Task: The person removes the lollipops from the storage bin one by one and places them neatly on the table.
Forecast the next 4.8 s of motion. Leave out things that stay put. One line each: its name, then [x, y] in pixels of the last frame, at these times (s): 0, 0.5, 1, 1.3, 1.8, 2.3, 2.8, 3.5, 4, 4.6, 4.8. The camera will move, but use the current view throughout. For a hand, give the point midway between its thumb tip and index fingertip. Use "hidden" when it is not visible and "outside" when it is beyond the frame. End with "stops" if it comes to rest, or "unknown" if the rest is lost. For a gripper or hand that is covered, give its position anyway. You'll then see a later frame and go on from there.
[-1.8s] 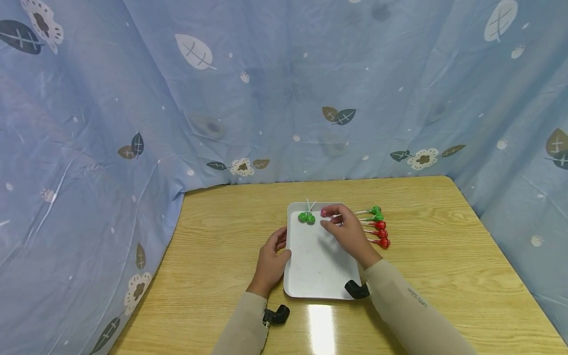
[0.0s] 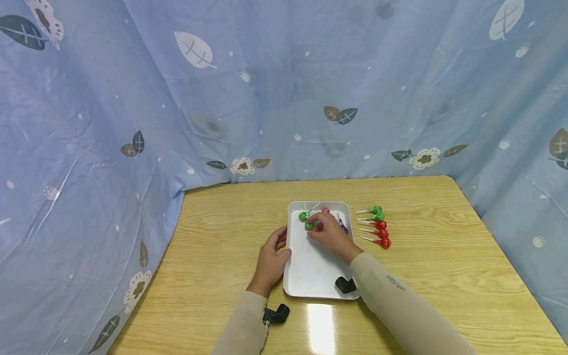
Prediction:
green lollipop: [309, 226] [309, 228] [313, 224] [317, 219] [315, 221] [319, 220] [328, 218] [346, 221] [356, 224] [374, 230] [379, 233]
right hand: [309, 230] [310, 229] [313, 225] [316, 222] [315, 223] [318, 222] [329, 219] [348, 221] [358, 225] [375, 231] [382, 233]

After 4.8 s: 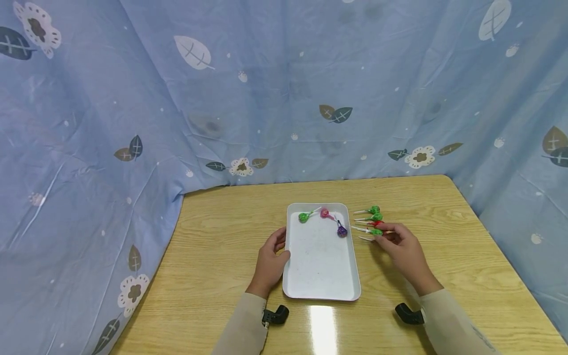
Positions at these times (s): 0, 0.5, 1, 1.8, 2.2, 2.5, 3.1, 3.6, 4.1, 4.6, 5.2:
green lollipop: [376, 233] [384, 243] [387, 249] [383, 252] [385, 254] [387, 253] [386, 254] stops
right hand: [379, 233] [387, 243] [389, 250] [389, 251] [390, 252] [391, 252] [394, 248] [396, 237] [379, 231] [362, 228] [341, 225]

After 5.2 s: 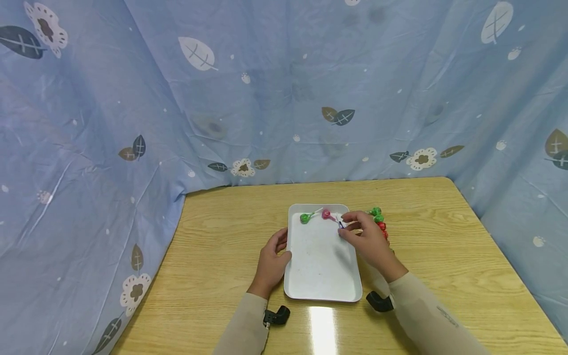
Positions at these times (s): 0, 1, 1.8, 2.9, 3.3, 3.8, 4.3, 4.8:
purple lollipop: [341, 228] hidden [330, 229] [323, 230] [320, 228] [326, 224] [335, 223] [346, 224]
right hand: [343, 226] [329, 224] [327, 232] [322, 232] [319, 232] [324, 226] [333, 224] [344, 225]

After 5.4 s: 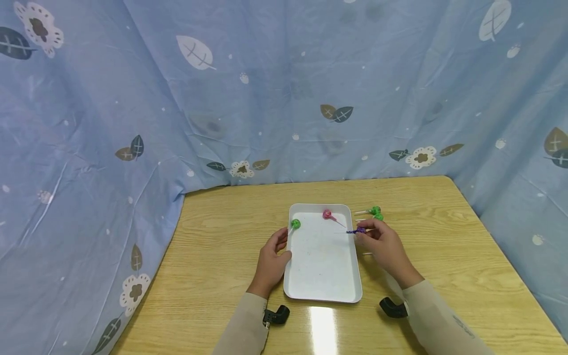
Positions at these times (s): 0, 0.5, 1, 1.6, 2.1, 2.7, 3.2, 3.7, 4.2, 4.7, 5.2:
purple lollipop: [360, 230] [373, 237] [387, 244] [391, 258] [388, 262] stops
right hand: [361, 231] [372, 237] [387, 243] [393, 256] [393, 260] [397, 258] [401, 254] [397, 242] [379, 235] [362, 228] [347, 221]

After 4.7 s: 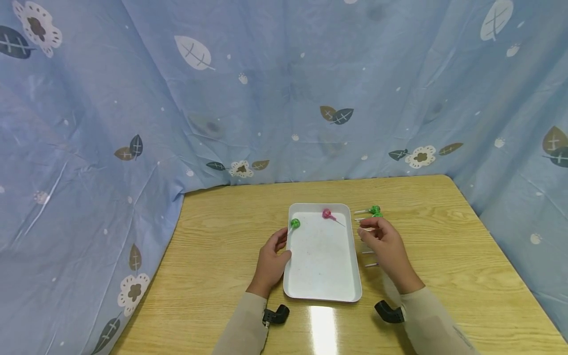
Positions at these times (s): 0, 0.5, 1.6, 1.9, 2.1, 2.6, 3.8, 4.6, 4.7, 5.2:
pink lollipop: [328, 214] [328, 214] [327, 212] [326, 213] [327, 214] [319, 225] [328, 211] [336, 210] [338, 210] [344, 213]
right hand: [362, 227] [347, 220] [326, 214] [325, 214] [325, 219] [318, 227] [327, 210] [336, 210] [337, 211] [345, 213]

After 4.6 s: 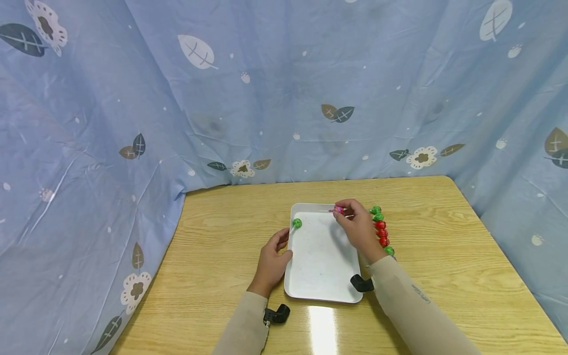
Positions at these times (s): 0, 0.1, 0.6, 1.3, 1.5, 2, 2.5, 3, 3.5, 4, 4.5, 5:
pink lollipop: [337, 210] [339, 210] [344, 213] [354, 222] [359, 224] [368, 232] [382, 240] [393, 252] [398, 264] [398, 272] [395, 272] [393, 273]
right hand: [337, 210] [338, 211] [346, 213] [354, 221] [359, 224] [369, 232] [382, 240] [393, 252] [400, 264] [400, 271] stops

